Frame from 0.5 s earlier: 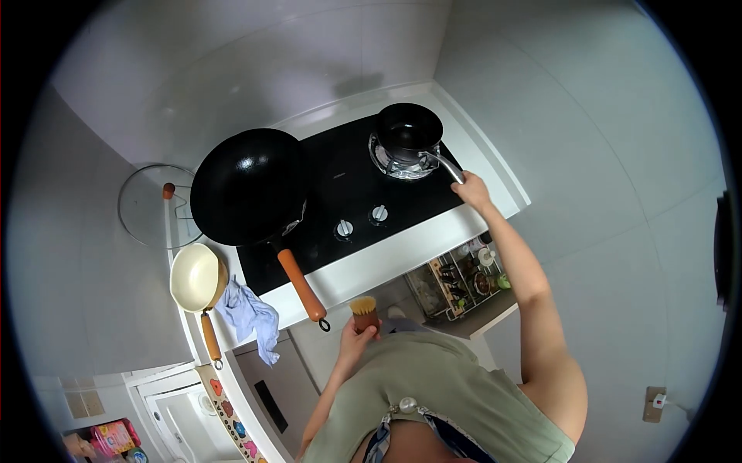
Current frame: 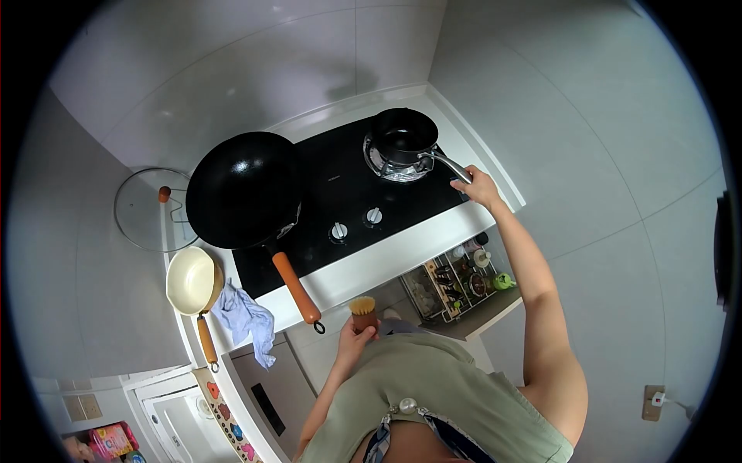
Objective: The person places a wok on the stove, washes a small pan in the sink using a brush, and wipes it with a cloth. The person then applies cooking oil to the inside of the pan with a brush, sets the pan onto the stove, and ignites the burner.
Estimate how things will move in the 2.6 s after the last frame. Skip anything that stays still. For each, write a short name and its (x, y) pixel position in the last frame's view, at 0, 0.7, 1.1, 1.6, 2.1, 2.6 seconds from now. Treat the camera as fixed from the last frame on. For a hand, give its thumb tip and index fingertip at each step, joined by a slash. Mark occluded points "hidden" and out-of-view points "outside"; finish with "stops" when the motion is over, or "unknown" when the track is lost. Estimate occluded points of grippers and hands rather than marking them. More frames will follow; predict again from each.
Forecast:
wooden dish brush with yellow bristles: (364, 314) (377, 305) (370, 337) (422, 344) (425, 343) (374, 385)
left hand: (374, 325)/(371, 319) (390, 326)/(375, 297) (391, 353)/(363, 322) (352, 364)/(345, 352) (442, 345)/(432, 330) (390, 381)/(372, 367)
right hand: (452, 184)/(464, 178) (449, 249)/(453, 240) (393, 338)/(376, 333) (438, 334)/(416, 337) (451, 353)/(437, 338) (498, 285)/(500, 277)

